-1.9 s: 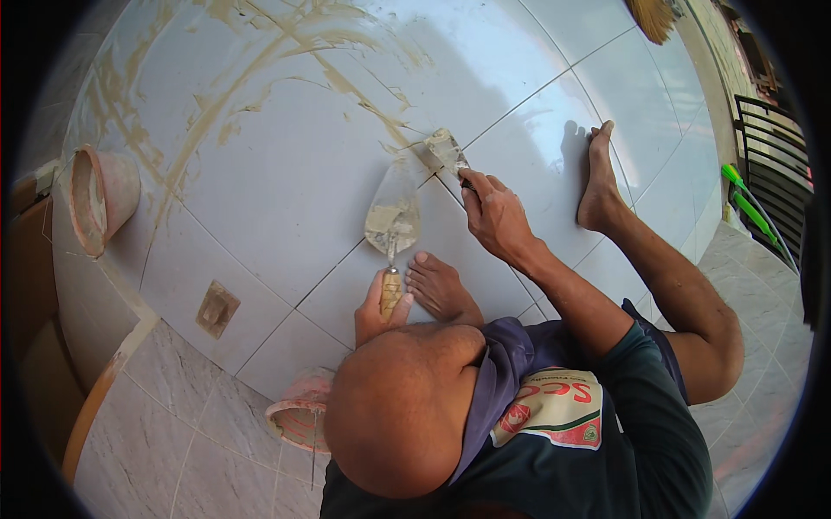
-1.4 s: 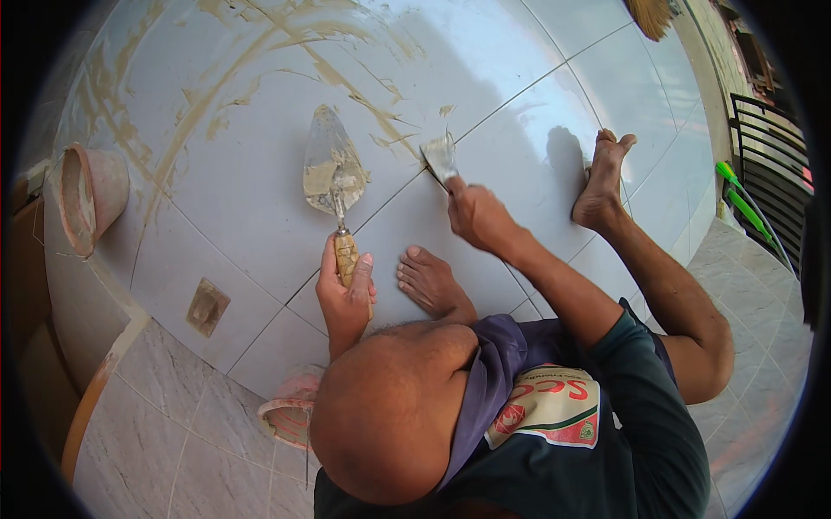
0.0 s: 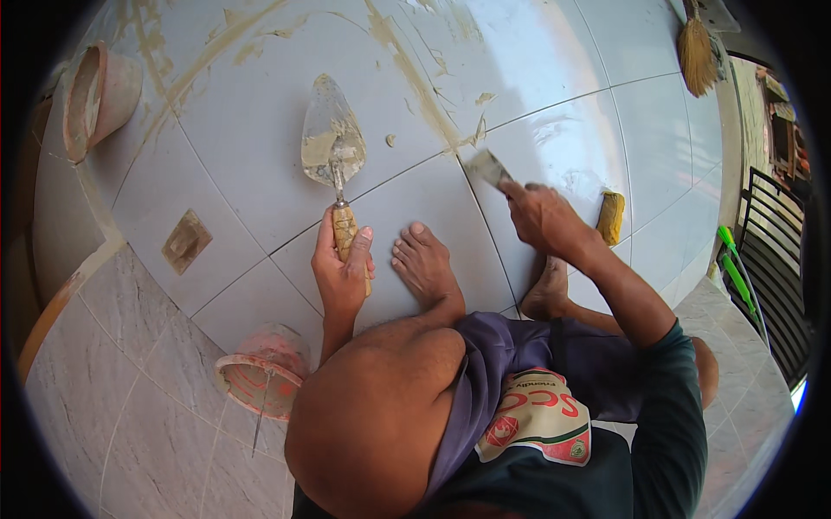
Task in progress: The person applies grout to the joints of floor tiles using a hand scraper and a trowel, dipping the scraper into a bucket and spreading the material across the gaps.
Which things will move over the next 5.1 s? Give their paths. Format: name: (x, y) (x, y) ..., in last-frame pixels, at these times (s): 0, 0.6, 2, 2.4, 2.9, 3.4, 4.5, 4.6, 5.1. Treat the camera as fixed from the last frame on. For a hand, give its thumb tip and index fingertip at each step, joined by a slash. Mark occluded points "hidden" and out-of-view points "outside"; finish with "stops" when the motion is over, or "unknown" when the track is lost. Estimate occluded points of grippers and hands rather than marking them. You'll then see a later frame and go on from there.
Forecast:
pointed trowel with wooden handle: (336, 166) (352, 152) (309, 166) (309, 164) (317, 153) (323, 157) (465, 148) (452, 147) (458, 166)
scraper with black and red handle: (501, 180) (477, 163) outside (465, 177) (492, 193) (444, 167) (505, 121) (532, 110) (500, 127)
left hand: (369, 228)/(350, 205) (373, 224)/(356, 196) (350, 217)/(329, 201) (346, 216)/(329, 200) (352, 211)/(331, 191) (355, 215)/(337, 195) (457, 205)/(447, 178) (443, 197)/(443, 184) (406, 207)/(444, 203)
right hand: (518, 202)/(507, 183) (486, 187)/(479, 157) (414, 9)/(415, 17) (481, 203)/(479, 191) (495, 211)/(492, 188) (471, 199)/(466, 176) (536, 146)/(517, 128) (555, 130)/(541, 107) (514, 145)/(502, 135)

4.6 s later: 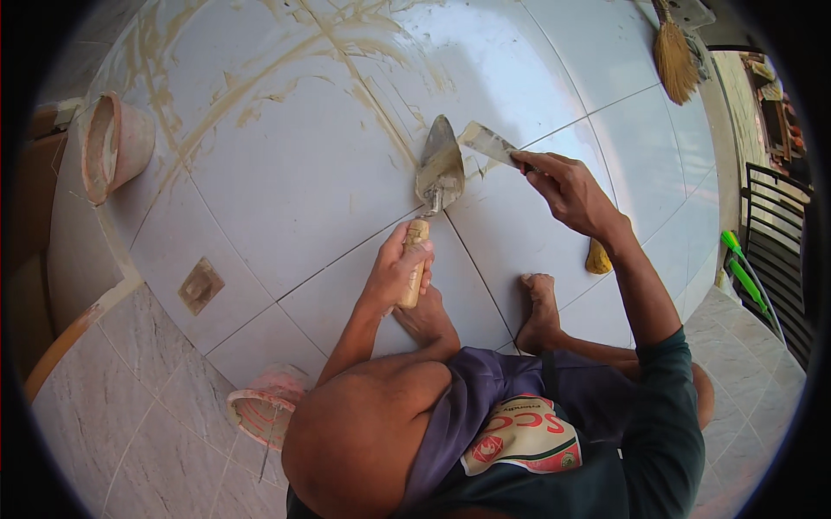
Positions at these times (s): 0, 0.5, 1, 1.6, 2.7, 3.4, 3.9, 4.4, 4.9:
pointed trowel with wooden handle: (438, 195) (443, 213) (440, 203) (450, 235) (376, 199) (373, 202) (397, 198) (399, 197) (386, 205)
scraper with black and red handle: (506, 153) (477, 172) (476, 205) (517, 165) (519, 179) (570, 162) (555, 155) (543, 156) (538, 149)
left hand: (430, 243)/(432, 230) (397, 253)/(431, 248) (395, 238)/(430, 238) (398, 268)/(433, 272) (333, 255)/(366, 239) (336, 255)/(365, 236) (358, 249)/(385, 231) (362, 252)/(384, 235) (351, 264)/(372, 243)
right hand: (528, 169)/(515, 148) (490, 189)/(482, 180) (500, 221)/(485, 203) (523, 183)/(517, 168) (527, 206)/(524, 189) (587, 176)/(574, 163) (563, 174)/(559, 162) (558, 182)/(551, 166) (564, 172)/(545, 153)

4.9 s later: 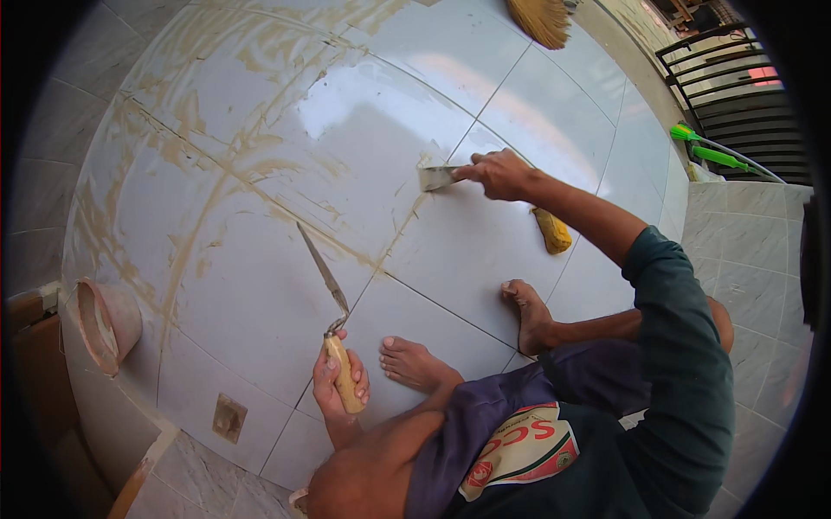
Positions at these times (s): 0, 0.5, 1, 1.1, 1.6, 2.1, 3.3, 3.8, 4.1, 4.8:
pointed trowel with wooden handle: (338, 296) (341, 297) (301, 296) (272, 303) (184, 342) (223, 213) (188, 332) (188, 320) (192, 329) (204, 360)
scraper with black and red handle: (451, 175) (501, 160) (463, 173) (468, 137) (403, 118) (382, 37) (176, 101) (200, 149) (187, 79) (197, 162)
left hand: (330, 357)/(343, 331) (336, 360)/(346, 334) (331, 345)/(324, 326) (310, 341)/(302, 328) (203, 350)/(207, 352) (236, 246)/(231, 243) (200, 359)/(204, 360) (202, 347)/(206, 346) (207, 358)/(211, 356) (223, 384)/(223, 386)
right hand: (483, 181)/(458, 175) (515, 170)/(504, 165) (482, 179)/(474, 177) (493, 143)/(483, 144) (425, 116)/(418, 116) (398, 39)/(392, 31) (182, 85)/(175, 91) (198, 121)/(191, 134) (196, 68)/(189, 71) (188, 137)/(186, 148)

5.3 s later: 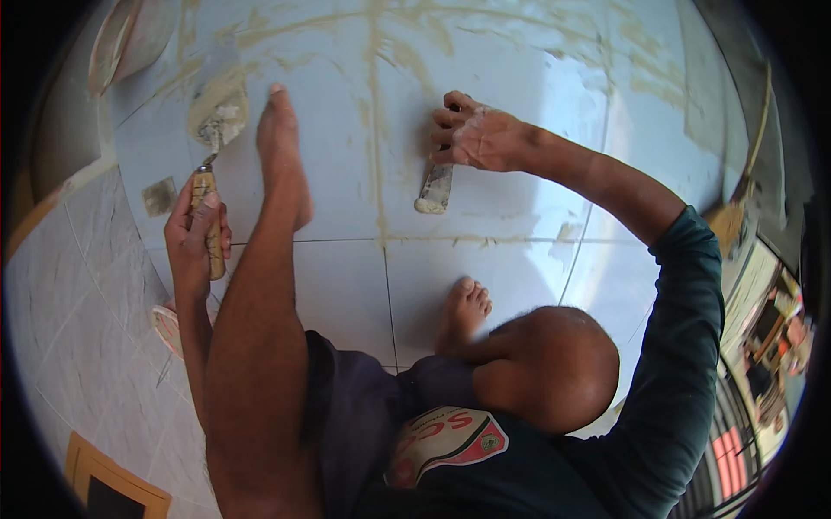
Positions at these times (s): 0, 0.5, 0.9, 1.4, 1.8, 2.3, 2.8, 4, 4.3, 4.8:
pointed trowel with wooden handle: (216, 134) (264, 192) (362, 230) (364, 207) (353, 211) (348, 217) (351, 214) (352, 212) (355, 208) (346, 208)
scraper with black and red handle: (440, 169) (570, 259) (553, 274) (535, 278) (532, 263) (493, 296) (525, 270) (545, 276) (540, 253) (505, 262)
left hand: (210, 200)/(205, 179) (246, 278)/(223, 228) (319, 304)/(308, 247) (323, 261)/(321, 214) (318, 261)/(317, 222) (316, 266)/(315, 225) (319, 265)/(318, 223) (317, 266)/(319, 225) (315, 265)/(317, 222) (313, 264)/(313, 222)
right hand: (457, 153)/(450, 155) (573, 275)/(577, 264) (542, 298)/(548, 279) (528, 305)/(535, 289) (525, 291)/(528, 277) (497, 306)/(499, 290) (513, 305)/(518, 290) (528, 278)/(527, 282) (509, 257)/(508, 266) (519, 257)/(519, 265)

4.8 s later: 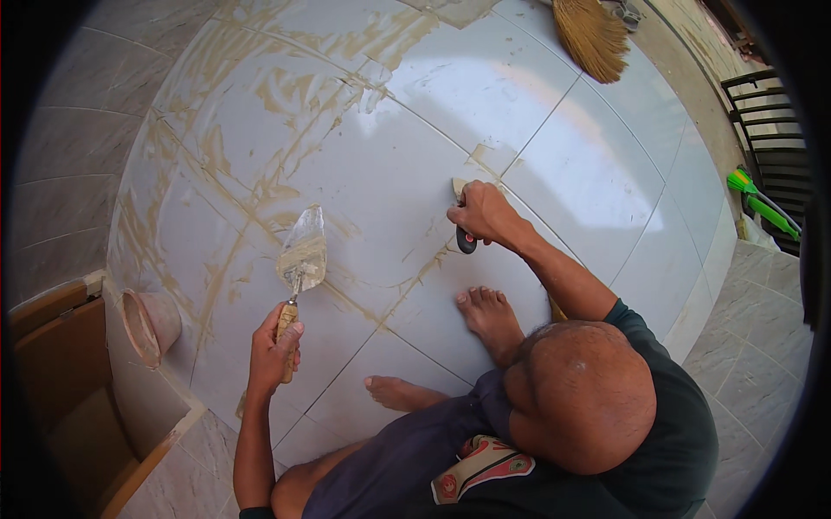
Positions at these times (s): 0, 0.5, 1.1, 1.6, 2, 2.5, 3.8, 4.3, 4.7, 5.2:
pointed trowel with wooden handle: (299, 274) (295, 276) (288, 291) (289, 304) (290, 323) (293, 347) (293, 331) (294, 329) (292, 331) (289, 318)
scraper with black and red handle: (462, 211) (477, 166) (450, 143) (375, 148) (358, 92) (432, 130) (404, 108) (412, 165) (378, 99) (503, 162)
left hand: (300, 324)/(293, 302) (298, 327)/(288, 306) (299, 335)/(289, 323) (302, 347)/(291, 337) (307, 360)/(295, 354) (308, 379)/(297, 375) (308, 370)/(293, 362) (308, 368)/(294, 359) (307, 370)/(292, 359) (297, 357)/(285, 346)
right hand: (464, 195)/(478, 202) (461, 171)/(475, 181) (430, 151)/(443, 160) (373, 130)/(383, 131) (361, 100)/(359, 99) (429, 129)/(425, 126) (400, 120)/(408, 120) (405, 168)/(417, 170) (384, 103)/(377, 100) (510, 167)/(501, 161)

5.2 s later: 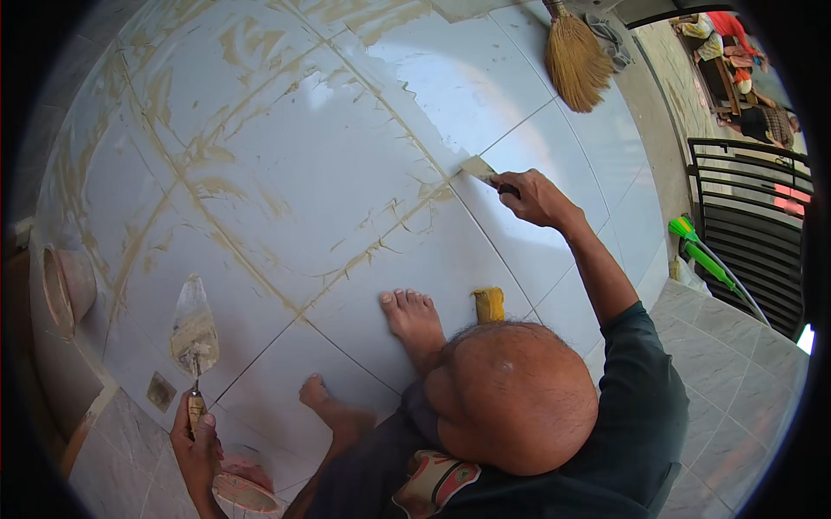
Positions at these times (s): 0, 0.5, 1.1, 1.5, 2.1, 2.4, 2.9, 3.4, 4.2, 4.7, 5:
pointed trowel with wooden handle: (195, 357) (203, 354) (194, 353) (187, 364) (165, 374) (170, 390) (167, 372) (164, 358) (174, 373) (169, 369) (184, 371)
scraper with black and red handle: (493, 180) (492, 190) (572, 149) (474, 196) (474, 196) (474, 196) (474, 196) (474, 196) (529, 204) (522, 172) (519, 188)
yellow sponge: (488, 306) (488, 306) (488, 306) (488, 306) (544, 110) (572, 95) (544, 110) (535, 206) (462, 286) stops
left hand: (208, 415)/(193, 389) (213, 432)/(191, 390) (205, 432)/(190, 395) (201, 438)/(181, 403) (173, 422)/(167, 405) (177, 434)/(174, 423) (170, 420)/(168, 406) (173, 415)/(165, 396) (184, 429)/(171, 402) (183, 431)/(170, 403) (192, 436)/(175, 404)
right hand: (503, 194)/(492, 178) (519, 220)/(506, 200) (581, 169)/(571, 153) (494, 275)/(507, 255) (538, 120)/(541, 122) (565, 102)/(564, 107) (544, 118)/(545, 120) (527, 207)/(527, 208) (534, 207)/(526, 192) stops

